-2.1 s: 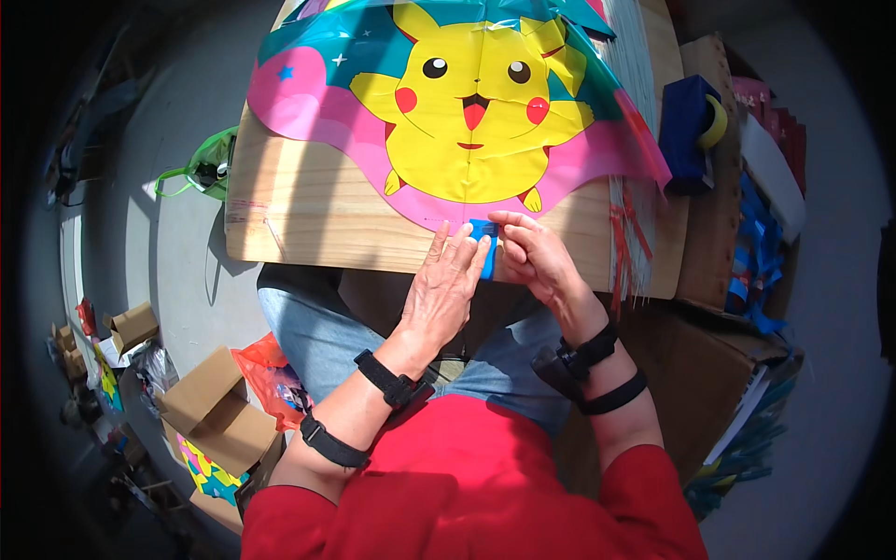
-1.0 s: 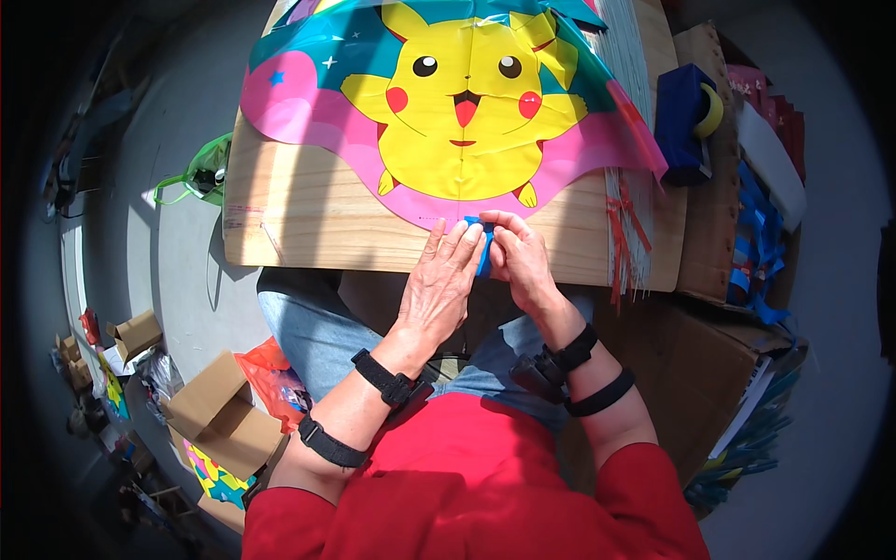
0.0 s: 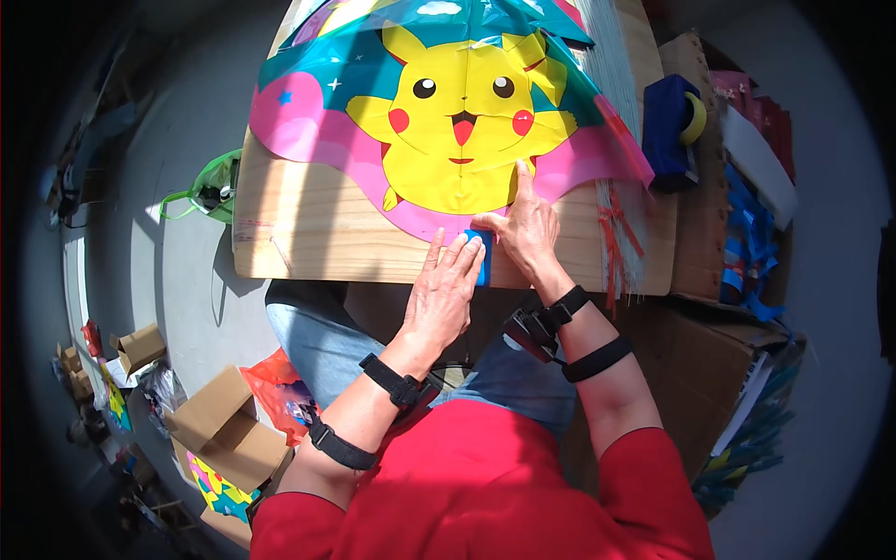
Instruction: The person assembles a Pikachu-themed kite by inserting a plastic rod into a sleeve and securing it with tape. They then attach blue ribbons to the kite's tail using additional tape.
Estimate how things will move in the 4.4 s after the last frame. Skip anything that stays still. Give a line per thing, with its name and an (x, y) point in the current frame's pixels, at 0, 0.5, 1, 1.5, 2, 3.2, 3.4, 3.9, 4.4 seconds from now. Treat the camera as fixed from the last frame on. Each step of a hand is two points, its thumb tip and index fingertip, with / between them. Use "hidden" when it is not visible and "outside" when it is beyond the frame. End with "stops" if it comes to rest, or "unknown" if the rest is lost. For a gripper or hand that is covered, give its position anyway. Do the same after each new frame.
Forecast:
long blue ribbon: hidden (757, 301) (757, 301) (763, 275) (662, 348) (561, 387) (491, 365) (453, 259) (458, 277)
left hand: (461, 293)/(480, 247) (446, 290)/(470, 244) (448, 276)/(461, 241) (429, 290)/(457, 267) (622, 345)/(641, 333) (418, 295)/(431, 296) (427, 304)/(444, 309) (416, 277)/(439, 246) (419, 284)/(444, 250)
right hand: (478, 219)/(524, 164) (479, 197)/(529, 149) (785, 366)/(785, 361) (799, 309)/(797, 314) (644, 361)/(648, 367) (435, 337)/(449, 322) (438, 312)/(442, 290) (445, 255)/(463, 248) (468, 275)/(454, 241)

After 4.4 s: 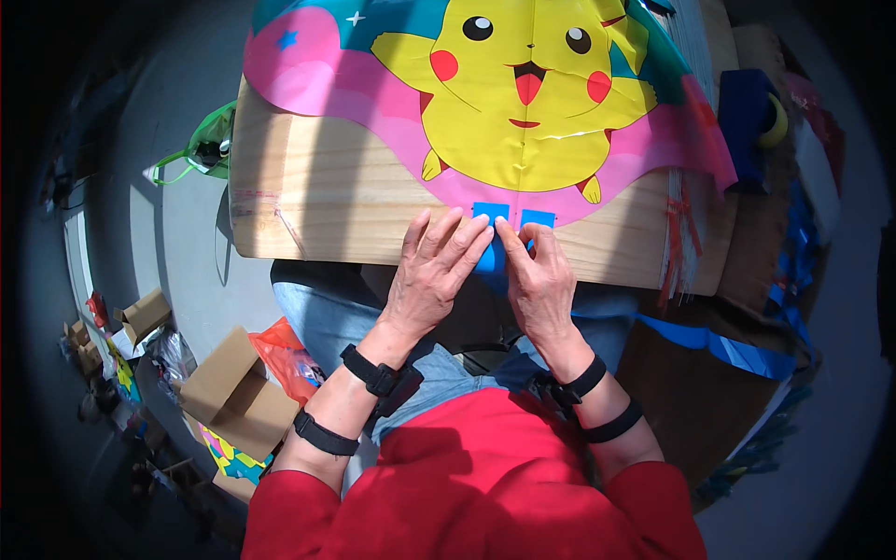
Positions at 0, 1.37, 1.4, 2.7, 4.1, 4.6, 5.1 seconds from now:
long blue ribbon: (491, 245) (484, 247) (485, 250) (489, 254) (489, 246) (475, 224) (474, 224)
right hand: (515, 258)/(503, 219) (513, 255)/(501, 222) (513, 254)/(501, 222) (511, 255)/(502, 224) (515, 249)/(511, 223) (639, 267)/(640, 253) (552, 248)/(550, 235)

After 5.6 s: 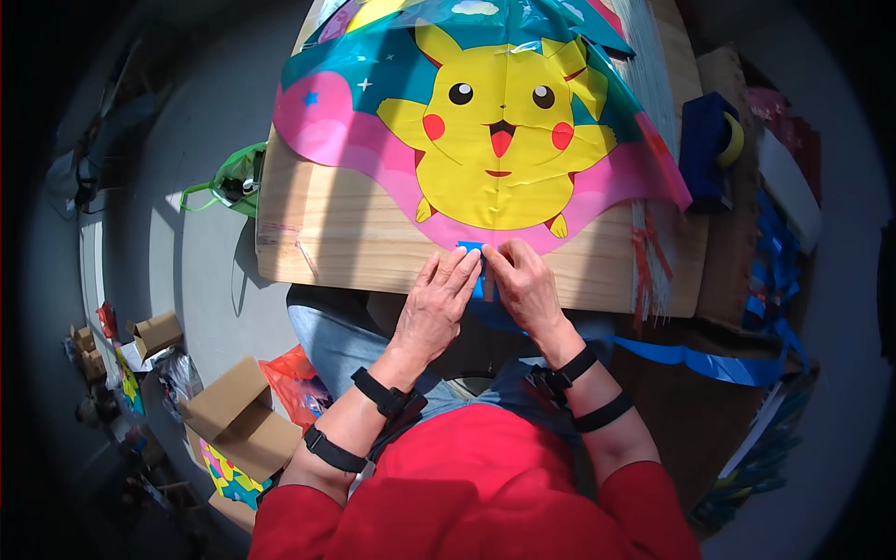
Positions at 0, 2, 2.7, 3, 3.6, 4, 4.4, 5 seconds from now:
piece of clear tape: hidden hidden hidden (716, 207) (484, 240) (479, 243) stops
left hand: (452, 305)/(480, 262) (425, 299)/(471, 261) (440, 291)/(476, 257) (440, 292)/(473, 257) (447, 301)/(479, 260) stops
right hand: (497, 270)/(488, 248) (706, 219)/(703, 216) (684, 220)/(688, 226) (717, 224)/(706, 212) (500, 260)/(485, 251) stops

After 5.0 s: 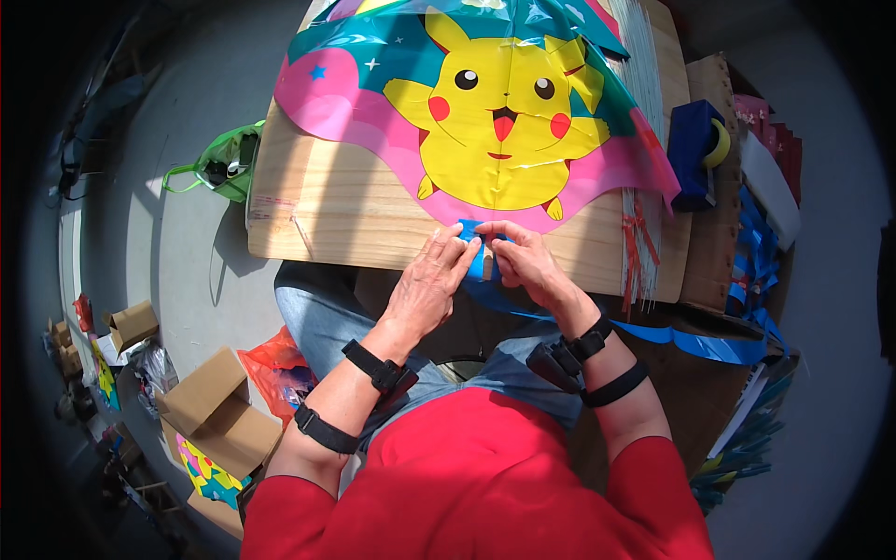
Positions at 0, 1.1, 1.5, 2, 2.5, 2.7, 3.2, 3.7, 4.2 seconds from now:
Pikachu kite: (507, 85) (507, 85) (507, 85) (507, 85) (507, 85) (507, 85) (507, 85) (480, 75) (441, 54)
long blue ribbon: (476, 260) (474, 259) (474, 259) (474, 256) (473, 256) (469, 245) (465, 248) (565, 282) (565, 282)
left hand: (444, 282)/(478, 243) (445, 286)/(478, 240) (443, 287)/(479, 241) (442, 288)/(477, 242) (437, 286)/(479, 247) (435, 287)/(475, 250) (451, 265)/(465, 230) (512, 244)/(527, 196) (498, 214)/(522, 173)
right hand: (494, 245)/(477, 232) (489, 246)/(476, 232) (491, 244)/(478, 232) (495, 212)/(506, 204) (474, 212)/(502, 205) (471, 211)/(501, 204) (491, 205)/(511, 196) (616, 238)/(627, 210) (508, 376)/(512, 342)

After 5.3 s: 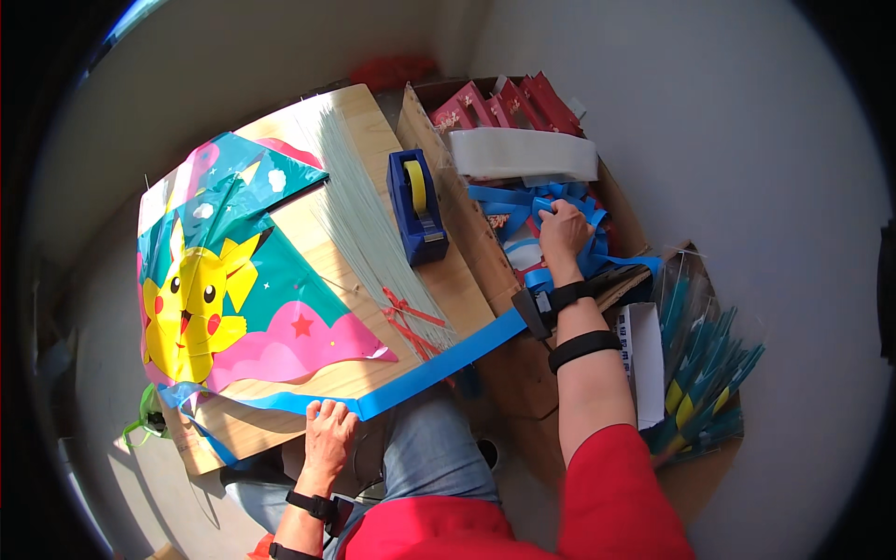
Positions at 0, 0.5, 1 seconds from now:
long blue ribbon: (392, 393) (247, 439) (247, 439)
blue ribbon: (542, 207) (484, 267) (383, 383)
left hand: (352, 426)/(353, 421) (377, 403)/(392, 392) (363, 361)/(378, 353)
right hand: (543, 211)/(549, 211) (473, 264)/(461, 274) (426, 456)/(441, 457)

